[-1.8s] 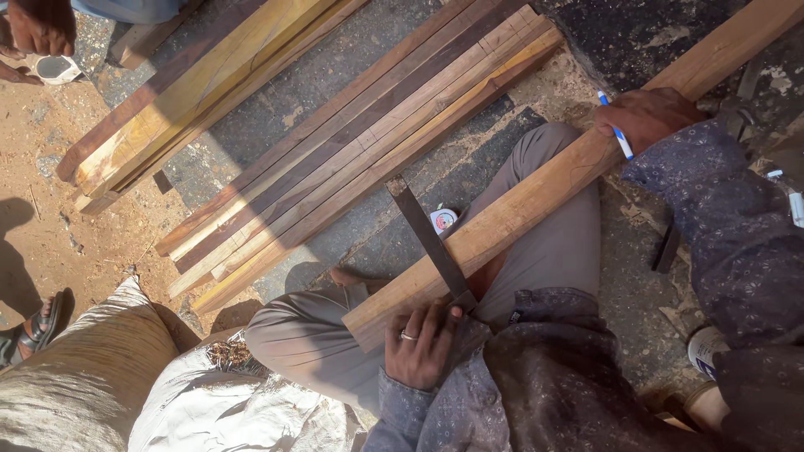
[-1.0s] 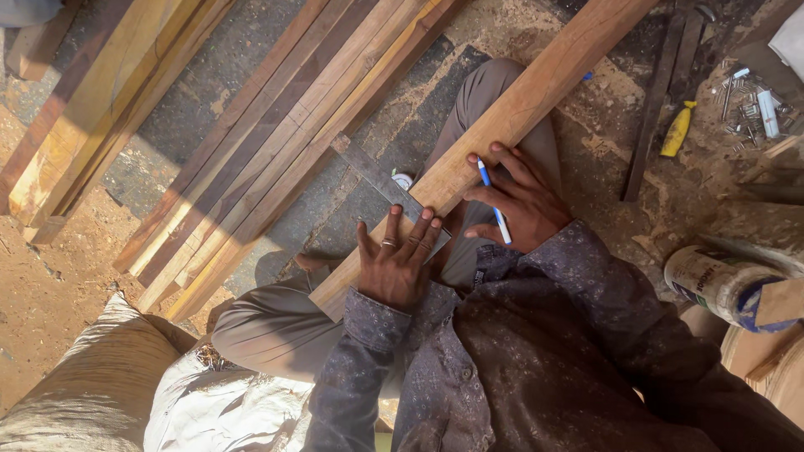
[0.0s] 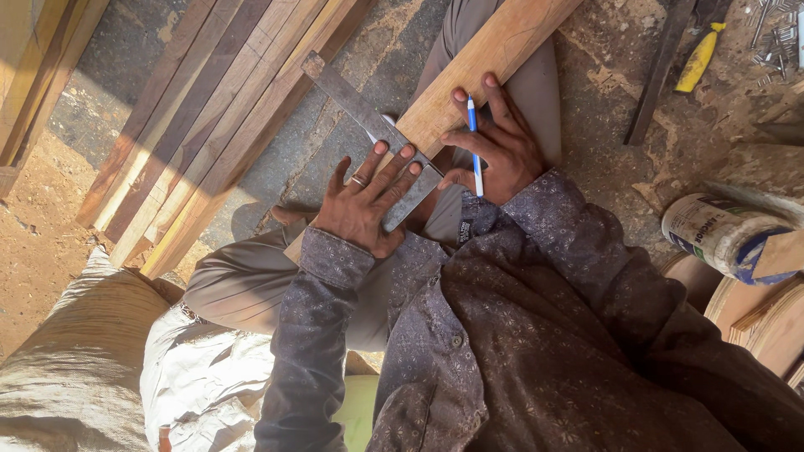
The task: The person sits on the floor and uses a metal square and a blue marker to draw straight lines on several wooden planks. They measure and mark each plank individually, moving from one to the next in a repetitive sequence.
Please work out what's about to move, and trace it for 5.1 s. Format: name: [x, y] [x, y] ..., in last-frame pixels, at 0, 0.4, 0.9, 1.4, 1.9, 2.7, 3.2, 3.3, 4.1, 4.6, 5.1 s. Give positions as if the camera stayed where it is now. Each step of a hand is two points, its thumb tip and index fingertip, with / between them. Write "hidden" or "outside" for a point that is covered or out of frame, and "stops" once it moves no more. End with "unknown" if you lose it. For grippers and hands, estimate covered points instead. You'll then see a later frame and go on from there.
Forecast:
long light-brown wooden plank: [490, 60] [493, 56] [495, 58] [496, 57] [499, 52] [500, 47] [505, 46] [504, 45] [510, 43] [504, 42] [503, 45]
blue and white marker pen: [475, 146] [477, 148] [478, 149] [479, 151] [481, 147] [449, 164] [453, 159] [467, 167] [463, 157] stops
right hand: [442, 181]/[450, 141] [442, 183]/[449, 144] [443, 183]/[449, 141] [442, 185]/[450, 141] [443, 184]/[450, 135] [435, 165]/[428, 152] [437, 162]/[430, 152] [445, 168]/[438, 158] [433, 190]/[448, 150] [436, 191]/[448, 153] [434, 178]/[430, 141]

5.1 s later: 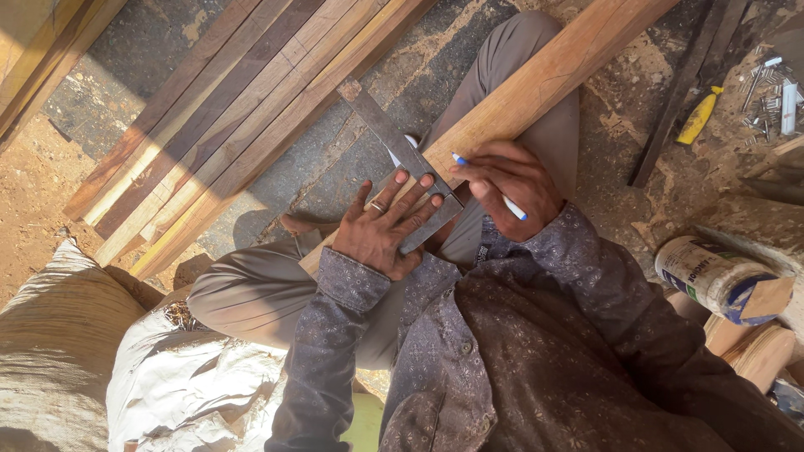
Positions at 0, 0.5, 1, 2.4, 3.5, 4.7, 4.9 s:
long light-brown wooden plank: [538, 85] [541, 82] [546, 84] [522, 98] stops
metal try square: [403, 152] [404, 150] [407, 151] [381, 179] [381, 177] [390, 174] [389, 179]
blue and white marker pen: [490, 187] [459, 181] [494, 198] [467, 189] [468, 188] [445, 210] [446, 207]
left hand: [419, 260]/[440, 199] [418, 260]/[440, 199] [418, 263]/[440, 200] [395, 279]/[410, 222] stops
right hand: [464, 200]/[461, 165] [443, 180]/[438, 162] [475, 210]/[470, 197] [428, 236]/[454, 188] [430, 235]/[458, 189] [430, 212]/[426, 186] [428, 231]/[426, 200]

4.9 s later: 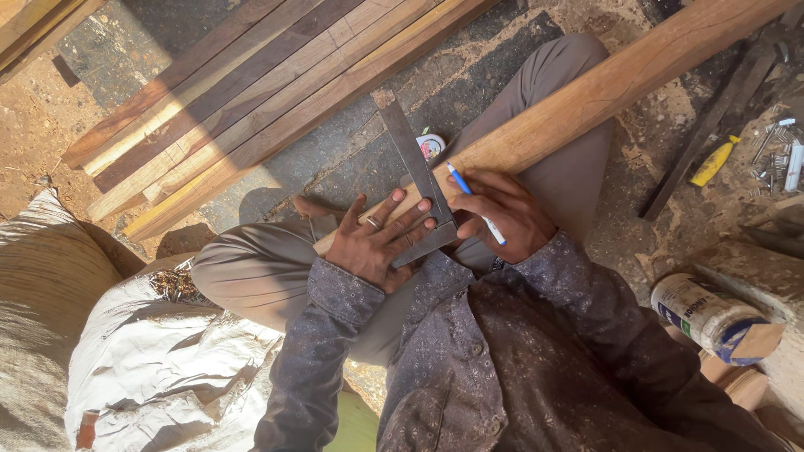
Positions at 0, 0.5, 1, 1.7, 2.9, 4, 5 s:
metal try square: [418, 171] [414, 170] [413, 170] [410, 174] [410, 171] [414, 172] [400, 178]
blue and white marker pen: [476, 205] [474, 210] [475, 211] [482, 208] [488, 206] [498, 236] [474, 194]
left hand: [413, 272]/[433, 220] [412, 272]/[426, 208] [401, 262]/[397, 244] [416, 269]/[432, 222] [414, 267]/[437, 222] [410, 270]/[436, 221] [395, 275]/[423, 230]
right hand: [455, 227]/[457, 196] [460, 235]/[459, 214] [459, 237]/[456, 216] [458, 239]/[469, 215] [464, 232]/[481, 216] [483, 235]/[480, 223] [449, 239]/[467, 200]

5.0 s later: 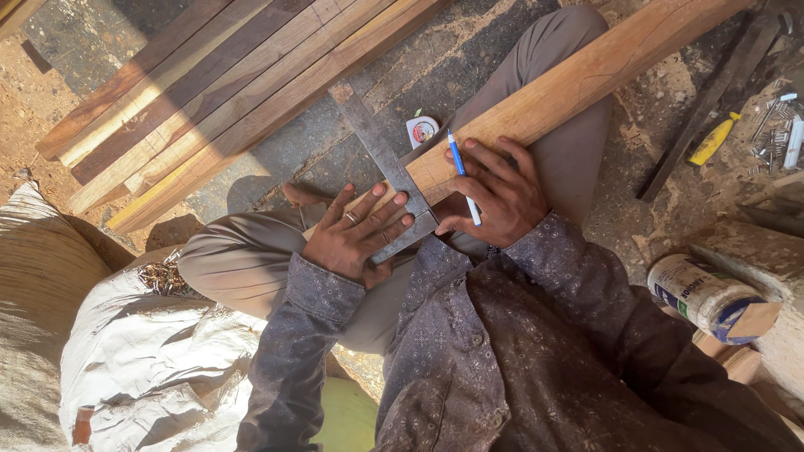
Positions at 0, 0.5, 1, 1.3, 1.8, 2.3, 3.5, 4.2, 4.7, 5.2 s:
blue and white marker pen: [465, 178] [467, 178] [468, 177] [470, 178] [470, 175] [471, 176] [472, 176] [443, 194] [440, 193] [473, 245]
right hand: [440, 226]/[458, 184] [440, 226]/[461, 184] [442, 224]/[457, 179] [443, 223]/[458, 179] [442, 223]/[459, 179] [442, 223]/[459, 180] [443, 226]/[459, 181] [437, 201]/[431, 176] [432, 198]/[423, 175] [462, 248]/[456, 234]

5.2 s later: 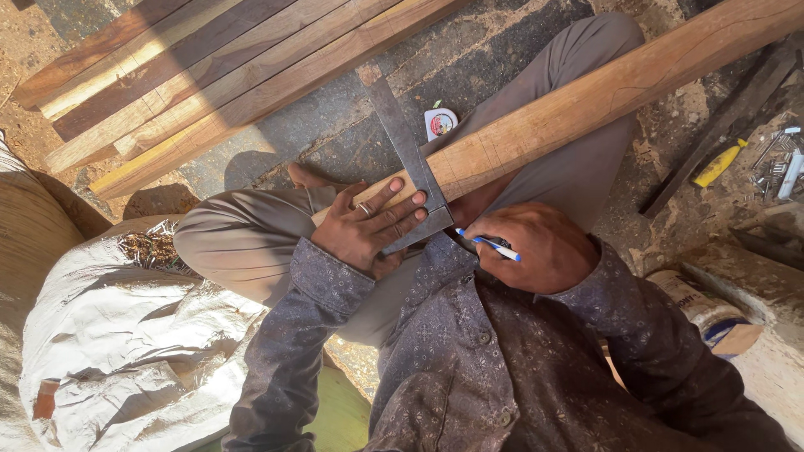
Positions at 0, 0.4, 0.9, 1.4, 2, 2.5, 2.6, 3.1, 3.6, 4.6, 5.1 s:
long light-brown wooden plank: [583, 107] [587, 113] [591, 113] [573, 149] [585, 136] [592, 136] stops
metal try square: [411, 153] [414, 159] [418, 184] [441, 189] [437, 156] [440, 154] [443, 153] [446, 150] stops
blue and white marker pen: [490, 245] [492, 156] [511, 150] [532, 203] [523, 198] [525, 196] [528, 196] [530, 198] [534, 200] [523, 206] [538, 233]
left hand: [398, 256]/[423, 212] [400, 260]/[417, 196] [399, 266]/[400, 234] [402, 261]/[410, 231] [423, 230]/[437, 190] [411, 259]/[450, 192] [412, 259]/[453, 192] [431, 252]/[455, 190] [436, 253]/[463, 196] stops
right hand: [479, 247]/[473, 232] [470, 194]/[473, 159] [508, 185]/[508, 165] [487, 204]/[517, 203] [483, 214]/[506, 202] [478, 226]/[498, 196] [480, 226]/[499, 199] [482, 228]/[500, 204] [488, 228]/[504, 207] [508, 209]/[508, 183] [522, 232]/[518, 227]

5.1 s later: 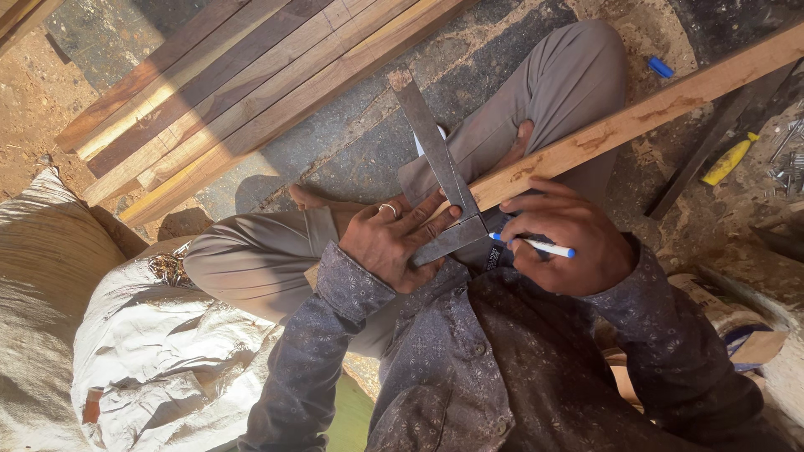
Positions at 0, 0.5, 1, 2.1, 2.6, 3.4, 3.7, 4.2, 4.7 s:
metal try square: [442, 164] [441, 164] [419, 174] [412, 179] stops
blue and white marker pen: [533, 244] [517, 203] [507, 196] [503, 194] [505, 194] [479, 238] [476, 237] [484, 245] [489, 248]
left hand: [435, 264]/[457, 207] [435, 266]/[456, 207] [407, 277]/[432, 216] [399, 279]/[424, 220] [402, 277]/[425, 219] [405, 272]/[427, 218] [407, 274]/[429, 218] [398, 277]/[426, 219] [399, 279]/[424, 218]
right hand: [516, 243]/[513, 238] [483, 239]/[500, 194] [460, 247]/[493, 188] [450, 254]/[489, 188] [452, 251]/[491, 185] [466, 235]/[461, 213] [461, 234]/[457, 215] [468, 245]/[465, 230] [468, 244]/[468, 233]

